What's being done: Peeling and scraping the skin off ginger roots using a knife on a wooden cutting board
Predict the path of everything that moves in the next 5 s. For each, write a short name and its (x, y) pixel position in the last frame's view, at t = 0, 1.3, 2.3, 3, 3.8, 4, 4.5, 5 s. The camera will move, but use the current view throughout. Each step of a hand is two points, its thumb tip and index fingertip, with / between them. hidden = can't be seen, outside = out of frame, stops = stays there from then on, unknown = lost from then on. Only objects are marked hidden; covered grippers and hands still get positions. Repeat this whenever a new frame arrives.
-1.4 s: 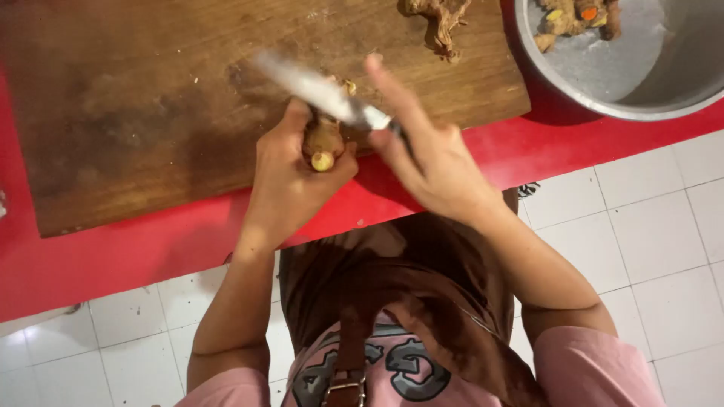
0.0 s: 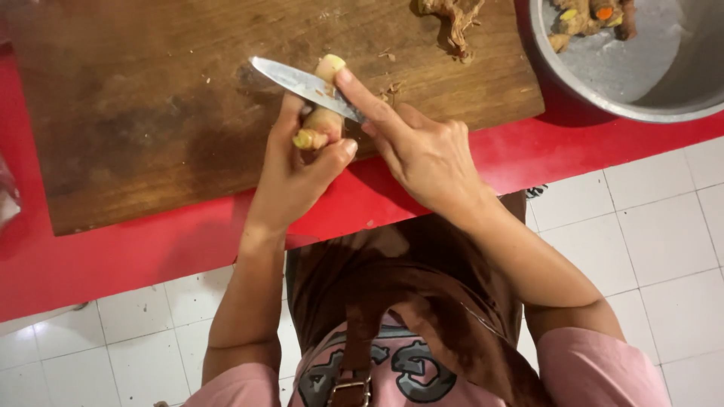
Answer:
small knife with black handle: (328, 97) (336, 112) (373, 69) (338, 112) (334, 106) (335, 83) (342, 114) (344, 112)
large pale knobby ginger root: (324, 107) (325, 105) (314, 107) (331, 121) (334, 125) (336, 131) (342, 127) (348, 123)
left hand: (351, 142)/(328, 65) (290, 95)/(334, 66) (275, 98)/(333, 84) (371, 162)/(342, 70) (370, 154)/(343, 70) (371, 162)/(344, 114) (364, 162)/(344, 112) (363, 161)/(348, 114)
right hand: (370, 125)/(354, 84) (372, 143)/(356, 90) (396, 101)/(386, 50) (387, 134)/(364, 96) (376, 126)/(364, 84) (381, 118)/(368, 77) (382, 133)/(365, 82) (383, 132)/(370, 75)

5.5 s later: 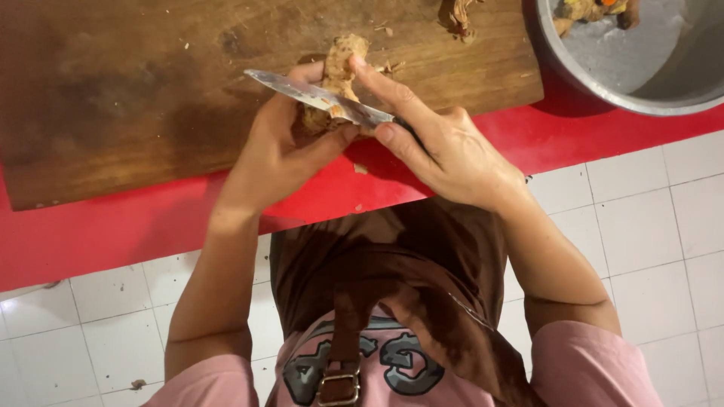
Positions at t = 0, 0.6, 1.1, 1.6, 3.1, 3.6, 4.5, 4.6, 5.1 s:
small knife with black handle: (337, 106) (328, 123) (317, 118) (310, 94) (325, 78) (318, 55) (347, 58) (336, 66) (326, 95)
large pale knobby ginger root: (336, 81) (334, 78) (343, 79) (340, 74) (314, 64) (319, 97) (300, 51) (273, 39) (310, 69)
left hand: (352, 127)/(341, 81) (349, 132)/(347, 83) (359, 130)/(354, 97) (356, 116)/(347, 94) (338, 101)/(331, 80) (350, 120)/(347, 85) (325, 90)/(314, 73) (276, 65)/(270, 36) (319, 97)/(309, 25)
right hand: (383, 128)/(365, 66) (371, 143)/(389, 40) (358, 141)/(375, 45) (349, 123)/(371, 33) (363, 107)/(368, 19) (374, 79)/(362, 31) (393, 96)/(361, 56) (385, 105)/(352, 72) (370, 118)/(361, 50)

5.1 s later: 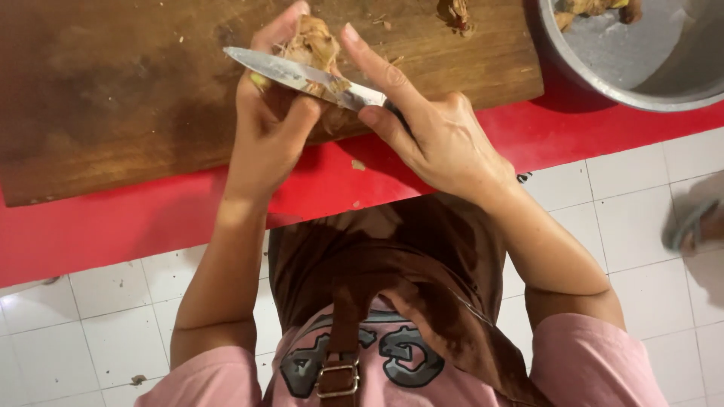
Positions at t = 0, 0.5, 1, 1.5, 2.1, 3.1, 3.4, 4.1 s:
small knife with black handle: (322, 86) (308, 78) (317, 45) (303, 72) (290, 54) (327, 47) (304, 79) (278, 38)
large pale knobby ginger root: (305, 59) (317, 74) (324, 88) (303, 62) (307, 71) (310, 77) (293, 77) (289, 80)
left hand: (316, 88)/(304, 13) (329, 101)/(319, 45) (346, 108)/(322, 75) (321, 92)/(303, 35) (327, 97)/(301, 35) (321, 102)/(316, 55) (297, 100)/(307, 66) (303, 102)/(292, 73)
right hand: (368, 110)/(358, 39) (350, 109)/(351, 43) (343, 78)/(339, 48) (348, 100)/(333, 29) (332, 89)/(331, 34) (362, 77)/(343, 21) (353, 108)/(337, 47) (323, 77)/(311, 18)

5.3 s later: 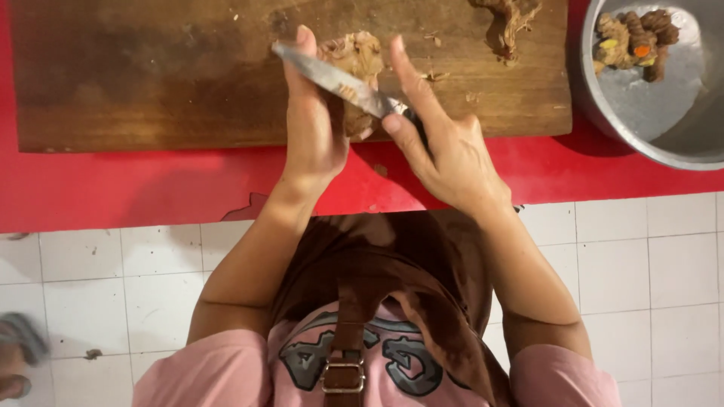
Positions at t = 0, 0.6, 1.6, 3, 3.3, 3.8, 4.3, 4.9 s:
small knife with black handle: (353, 90) (353, 90) (348, 86) (378, 78) (358, 62) (407, 95) (390, 98) (364, 114)
large pale knobby ginger root: (355, 74) (360, 79) (373, 90) (362, 72) (354, 69) (367, 81) (384, 97) (368, 72)
left hand: (299, 34)/(360, 57) (293, 57)/(346, 44) (344, 80)/(374, 84) (363, 91)/(338, 65) (361, 96)/(325, 72) (339, 88)/(364, 53) (351, 92)/(371, 76) (322, 51)/(354, 53)
right hand: (389, 120)/(402, 50) (388, 118)/(391, 57) (388, 118)/(388, 71) (402, 115)/(435, 37) (399, 104)/(391, 66) (431, 116)/(436, 31) (414, 125)/(417, 44) (385, 147)/(431, 64)

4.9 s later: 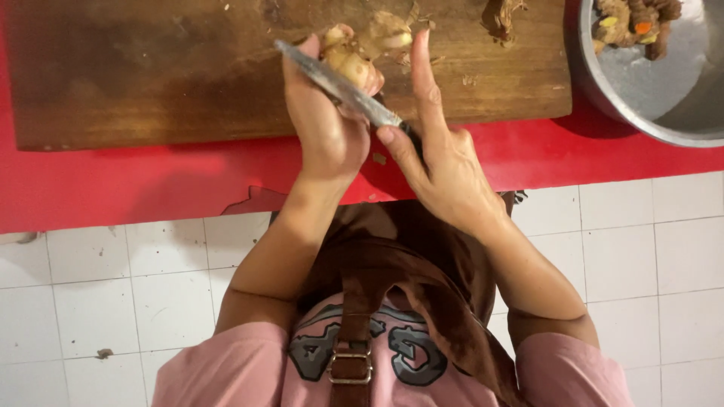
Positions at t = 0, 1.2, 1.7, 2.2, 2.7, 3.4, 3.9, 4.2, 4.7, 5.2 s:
small knife with black handle: (356, 99) (372, 53) (359, 89) (349, 87) (330, 58) (336, 67) (348, 51) (362, 36) (356, 37) (413, 18)
large pale knobby ginger root: (360, 57) (377, 50) (350, 28) (364, 37) (375, 37) (373, 41) (377, 52) (380, 51) (378, 40) (360, 50)
left hand: (312, 37)/(345, 38) (334, 53)/(393, 37) (303, 46)/(327, 22) (316, 65)/(323, 44) (332, 58)/(333, 45) (327, 75)/(331, 49) (335, 60)/(340, 32) (339, 33)/(348, 41) (332, 41)/(347, 57) (324, 39)/(354, 22)
right hand: (379, 133)/(423, 45) (399, 88)/(440, 4) (391, 127)/(419, 42) (382, 126)/(406, 38) (373, 106)/(383, 47) (377, 113)/(377, 55) (388, 93)/outside (398, 88)/(388, 31) (397, 86)/(389, 29) (437, 58)/(428, 8)

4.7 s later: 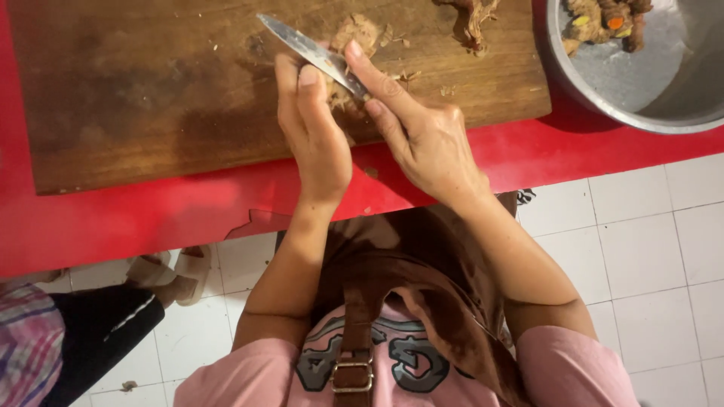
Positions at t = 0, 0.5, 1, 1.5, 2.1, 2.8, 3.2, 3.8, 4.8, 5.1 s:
small knife with black handle: (330, 64) (380, 42) (339, 54) (372, 66) (344, 45) (394, 53) (373, 117) (388, 54) (351, 45) (333, 71)
large pale knobby ginger root: (348, 66) (335, 76) (344, 87) (337, 87) (345, 64) (273, 223) (272, 188) (263, 192) (310, 19) (290, 25)
wooden cutting board: (278, 47) (278, 47) (278, 47) (278, 47) (278, 47) (278, 47) (265, 42) (269, 44) (265, 13) (265, 13)
left hand: (305, 72)/(322, 84) (300, 70)/(327, 51) (332, 80)/(346, 64) (331, 83)/(339, 53) (360, 90)/(321, 45) (262, 189)/(271, 178) (246, 139)/(256, 152) (248, 142)/(262, 175) outside outside/(292, 6)
right hand: (374, 105)/(359, 54) (406, 76)/(394, 32) (379, 91)/(370, 51) (402, 100)/(413, 25) (383, 86)/(373, 42) (428, 89)/(419, 38) (400, 138)/(389, 85) (420, 77)/(407, 25) (393, 62)/(372, 6) (374, 89)/(356, 31)

